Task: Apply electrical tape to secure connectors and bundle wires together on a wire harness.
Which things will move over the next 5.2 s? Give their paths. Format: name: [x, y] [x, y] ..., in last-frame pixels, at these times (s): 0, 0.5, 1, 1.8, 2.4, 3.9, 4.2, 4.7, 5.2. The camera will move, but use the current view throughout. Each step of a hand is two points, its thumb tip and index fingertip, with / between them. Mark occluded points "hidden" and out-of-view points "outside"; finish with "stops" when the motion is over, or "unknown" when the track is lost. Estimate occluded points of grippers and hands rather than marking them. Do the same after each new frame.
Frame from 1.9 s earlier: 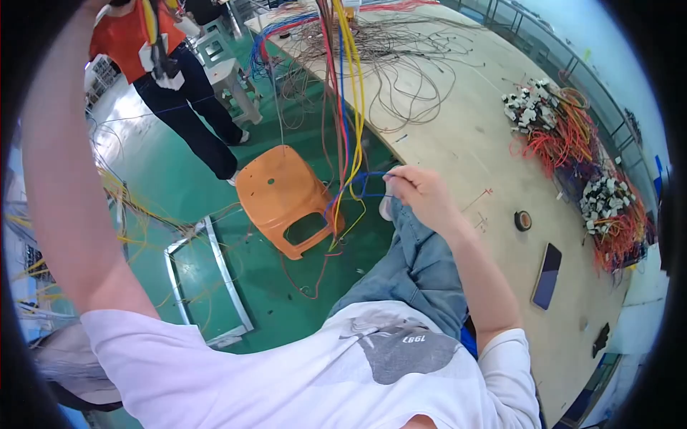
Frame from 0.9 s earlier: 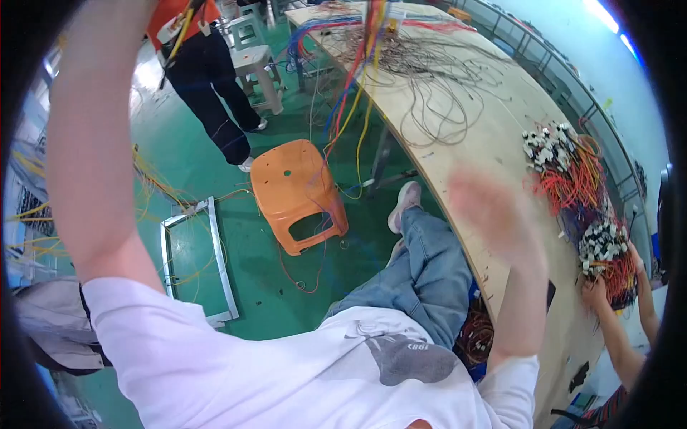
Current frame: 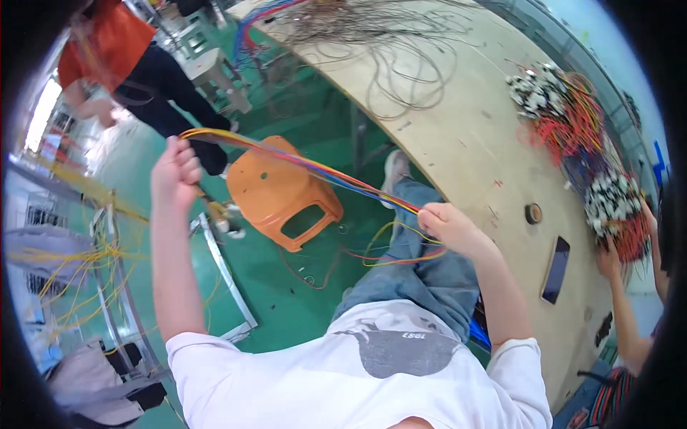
multicolored wire harness: [301, 163] [339, 178] [337, 198] [347, 232] [266, 187] [225, 182] [318, 192] [326, 215] [201, 209]
left hand: [174, 135]/[180, 147] [353, 188]/[350, 205] [343, 181]/[344, 202] [281, 267]/[286, 262] [211, 173]/[212, 187] [172, 202]/[179, 207] [313, 198]/[321, 202] [231, 211]/[240, 233] [147, 208]/[155, 211]
right hand: [421, 217]/[427, 233] [352, 212]/[369, 211] [370, 208]/[374, 193] [451, 228]/[456, 247] [450, 234]/[452, 242] [415, 225]/[420, 232] [330, 224]/[339, 230] [403, 199]/[403, 226] [454, 228]/[450, 232]

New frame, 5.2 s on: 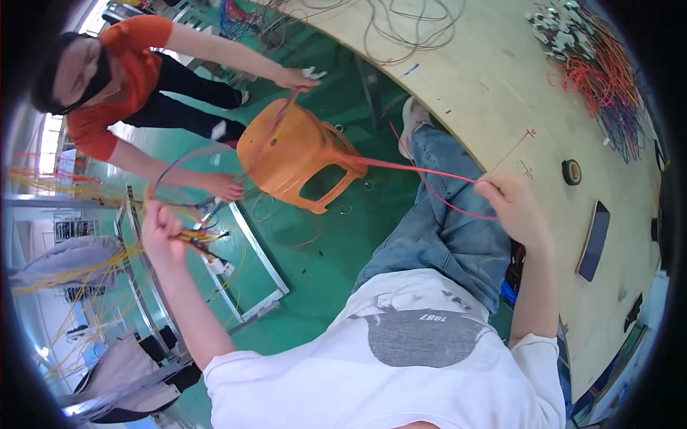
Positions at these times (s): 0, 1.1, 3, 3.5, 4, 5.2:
multicolored wire harness: [188, 198] [405, 260] [382, 171] [397, 174] [415, 179] [431, 181]
left hand: [151, 202]/[159, 203] [376, 305]/[364, 287] [396, 223]/[387, 196] [375, 220]/[374, 208] [401, 225]/[392, 204] [407, 191]/[408, 198]
right hand: [480, 189]/[476, 193] [370, 232]/[393, 239] [399, 194]/[400, 183] [390, 213]/[393, 213] [419, 207]/[418, 192] [452, 147]/[447, 150]

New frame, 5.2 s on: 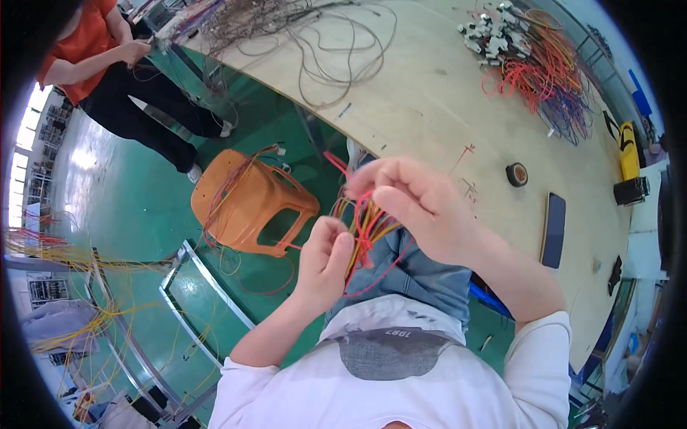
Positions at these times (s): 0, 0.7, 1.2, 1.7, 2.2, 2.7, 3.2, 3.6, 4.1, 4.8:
multicolored wire harness: [365, 225] [363, 227] [252, 206] [427, 53] [482, 100] stops
multicolored wire harness: [230, 187] [230, 187] [230, 187] [230, 187] [230, 187] [230, 187] [235, 189] [307, 251] [495, 337] [471, 342]
left hand: [348, 234]/[351, 240] [376, 225]/[390, 252] [217, 217]/[214, 216] [421, 74]/[427, 45] [435, 147]/[432, 120] [241, 188]/[230, 171] [238, 200]/[236, 203] [293, 287]/[287, 290] [449, 333]/[445, 327] [452, 339]/[443, 329]
right hand: [380, 190]/[376, 192] [424, 156]/[426, 180] [431, 235]/[432, 212] [443, 272]/[442, 250] [428, 282]/[422, 272] [420, 277]/[415, 275] [404, 274]/[402, 269] [363, 260]/[345, 239] [470, 337]/[476, 321] [475, 357]/[480, 351]

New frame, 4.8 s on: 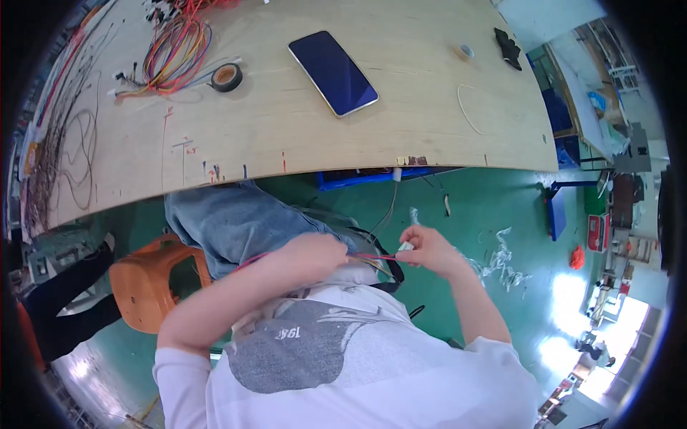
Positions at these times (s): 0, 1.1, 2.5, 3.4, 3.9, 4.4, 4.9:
multicolored wire harness: [360, 257] [196, 140] [174, 173] [218, 177] [211, 167] [206, 166] [213, 170]
black electrical tape roll: [225, 77] [225, 77] [204, 150] [229, 178] [229, 175] [235, 177] [233, 166]
left hand: [345, 265]/[331, 263] [219, 167]/[230, 155] [199, 171]/[198, 148] [225, 178]/[216, 176] [220, 175]/[211, 175] [220, 174]/[213, 177] [221, 169]/[217, 171]
right hand: [399, 258]/[403, 245] [228, 117]/[220, 94] [236, 175]/[227, 155] [238, 177]/[246, 190] [235, 173]/[244, 187] [237, 171]/[244, 185] [236, 161]/[244, 176]

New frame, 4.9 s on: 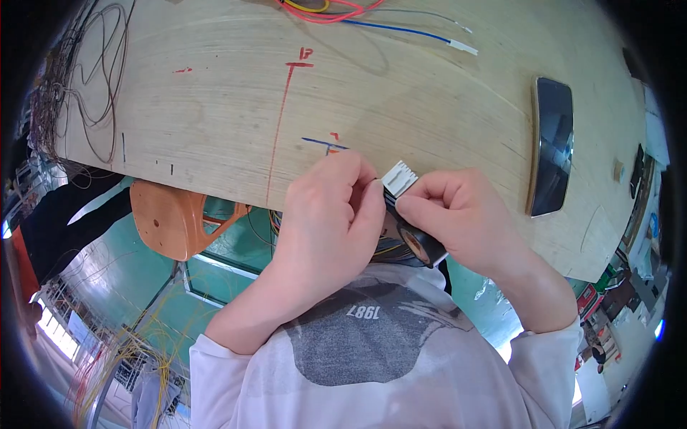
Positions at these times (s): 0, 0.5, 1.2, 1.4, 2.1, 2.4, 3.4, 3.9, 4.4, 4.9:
multicolored wire harness: [389, 234] [389, 236] [387, 234] [387, 233] [388, 234] [387, 235] [406, 232] [398, 239] [374, 268] [370, 262]
black electrical tape roll: [421, 243] [420, 243] [416, 243] [419, 243] [421, 239] [419, 239] [437, 230] hidden hidden hidden
left hand: [373, 191]/[366, 192] [377, 188]/[371, 191] [372, 197]/[362, 198] [373, 193]/[362, 197] [373, 186]/[374, 189] [376, 180]/[377, 184] [397, 192]/[399, 191] [394, 205]/[399, 199] [386, 215]/[387, 207] [415, 276]/[399, 238]
right hand: [406, 203]/[405, 220] [407, 205]/[408, 221] [402, 210]/[403, 226] [405, 208]/[405, 227] [409, 203]/[409, 219] [409, 202]/[409, 217] [438, 217]/[442, 221] [429, 233]/[431, 231] [421, 248]/[412, 196] [423, 260]/[411, 220]

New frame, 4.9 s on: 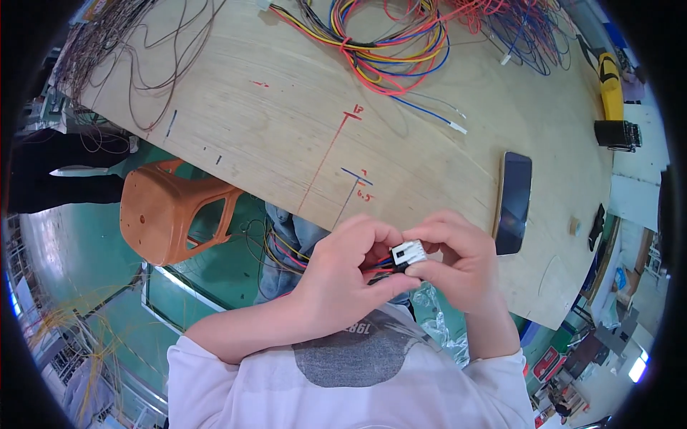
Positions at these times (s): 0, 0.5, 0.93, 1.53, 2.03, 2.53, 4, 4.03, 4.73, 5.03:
multicolored wire harness: [376, 268] [363, 273] [346, 295] [323, 298] [323, 270] [332, 264] [249, 270] [332, 290] [337, 286] [326, 276]
black electrical tape roll: hidden [381, 235] [352, 227] [339, 332] [359, 338] [361, 325] [341, 260] [352, 276] [360, 323] [331, 252]
left hand: [410, 280]/[400, 251] [381, 273]/[371, 210] [367, 252]/[380, 227] [347, 363]/[371, 294] [370, 324]/[373, 311] [368, 317]/[372, 305] [355, 308]/[363, 249] [363, 328]/[369, 249] [376, 307]/[360, 295] [347, 287]/[334, 278]
right hand: [415, 271]/[411, 237] [403, 282]/[401, 257] [397, 311]/[395, 291] [404, 301]/[403, 275] [386, 273]/[386, 254] [385, 256]/[384, 242] [383, 301]/[380, 274] [385, 302]/[381, 273] [380, 298]/[375, 277] [370, 274]/[368, 252]

